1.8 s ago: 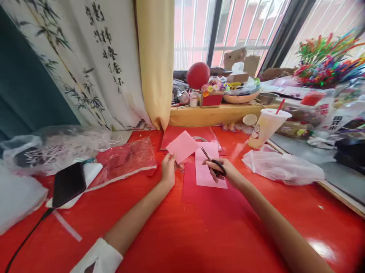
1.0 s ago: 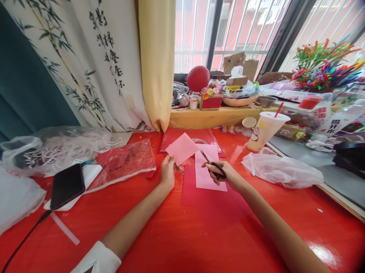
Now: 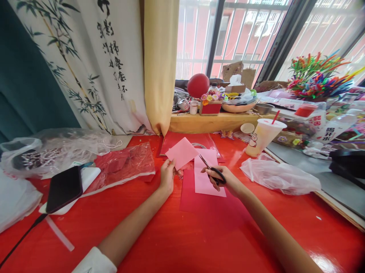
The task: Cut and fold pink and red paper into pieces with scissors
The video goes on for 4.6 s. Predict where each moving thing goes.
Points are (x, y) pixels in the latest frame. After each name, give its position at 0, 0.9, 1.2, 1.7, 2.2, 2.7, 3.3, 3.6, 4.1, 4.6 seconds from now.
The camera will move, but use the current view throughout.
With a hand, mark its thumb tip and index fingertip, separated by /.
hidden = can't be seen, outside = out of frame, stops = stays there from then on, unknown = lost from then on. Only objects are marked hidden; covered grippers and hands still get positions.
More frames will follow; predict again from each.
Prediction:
right hand: (205, 170)/(203, 175) (206, 170)/(204, 175) (207, 169)/(201, 173) (205, 169)/(197, 172) (206, 170)/(200, 173) (205, 172)/(206, 180) (205, 171)/(210, 184) (204, 172)/(210, 184) (205, 170)/(205, 180) (205, 169)/(204, 179)

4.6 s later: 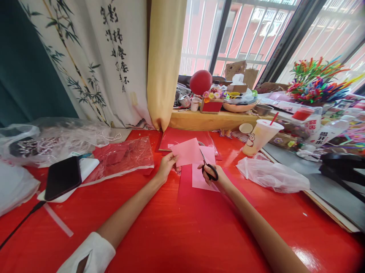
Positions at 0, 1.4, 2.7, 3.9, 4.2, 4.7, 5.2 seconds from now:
right hand: (203, 165)/(202, 174) (204, 163)/(209, 178) (205, 163)/(209, 178) (207, 162)/(202, 170) (206, 162)/(203, 171) (205, 167)/(200, 172) (207, 163)/(210, 177)

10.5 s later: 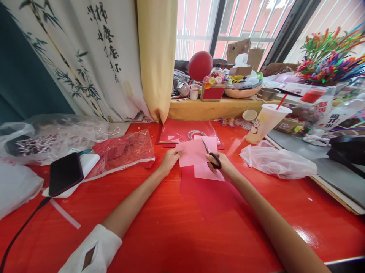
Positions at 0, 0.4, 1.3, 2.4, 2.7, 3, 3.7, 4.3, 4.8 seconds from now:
small pink paper piece: (192, 152) (192, 153) (191, 154) (182, 154) (182, 153) (182, 153) (182, 153) (182, 154) (185, 153)
left hand: (186, 151)/(188, 149) (187, 152)/(189, 150) (184, 149)/(184, 148) (198, 166)/(199, 165) (198, 170)/(197, 170) (195, 157)/(194, 150) (162, 148)/(162, 150) (172, 152)/(168, 148) (179, 148)/(177, 148)
right hand: (205, 155)/(213, 166) (206, 154)/(213, 166) (207, 153)/(209, 157) (202, 158)/(200, 152) (199, 164)/(197, 158) (202, 158)/(200, 153) (206, 151)/(205, 149) (202, 154)/(201, 153) (201, 155)/(203, 148)

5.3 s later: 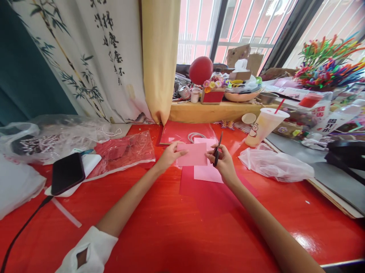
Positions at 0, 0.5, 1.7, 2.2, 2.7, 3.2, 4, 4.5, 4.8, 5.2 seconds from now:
black-handled scissors: (217, 152) (221, 150) (206, 162) stops
small pink paper piece: (192, 154) (192, 150) (185, 144) (185, 145) (185, 146) (186, 147) (187, 148) (189, 149) stops
left hand: (188, 150)/(187, 147) (186, 154)/(185, 159) (180, 150)/(183, 155) (180, 149)/(182, 154) (180, 149)/(182, 155) (181, 150)/(182, 157) (183, 152)/(182, 160) (184, 153)/(182, 161) stops
right hand: (208, 155)/(213, 149) (215, 149)/(213, 147) (199, 162)/(197, 161) (200, 162)/(198, 163) (200, 163)/(199, 165) (200, 162)/(200, 165) (200, 162)/(199, 163) (200, 161)/(199, 165) (200, 161)/(199, 164) (200, 161)/(205, 169)

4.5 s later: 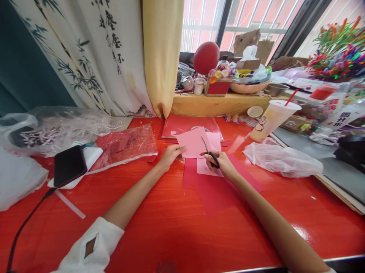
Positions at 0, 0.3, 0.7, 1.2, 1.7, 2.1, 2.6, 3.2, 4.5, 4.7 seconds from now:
black-handled scissors: (210, 154) (210, 154) (210, 154) (211, 154) (211, 154) (211, 154) (211, 153) (212, 154) (217, 148) (217, 149)
left hand: (187, 146)/(185, 155) (187, 146)/(185, 156) (188, 147)/(185, 157) (189, 150)/(185, 160) (189, 150)/(185, 161) (189, 151)/(185, 162) (192, 154)/(187, 165) (193, 156)/(187, 165) (190, 150)/(187, 157) (188, 146)/(186, 157)
right hand: (204, 155)/(203, 159) (204, 155)/(203, 158) (204, 155)/(208, 163) (204, 155)/(210, 164) (205, 154)/(210, 164) (205, 155)/(211, 164) (205, 154)/(211, 164) (205, 154)/(212, 164) (207, 151)/(209, 147) (207, 154)/(208, 147)

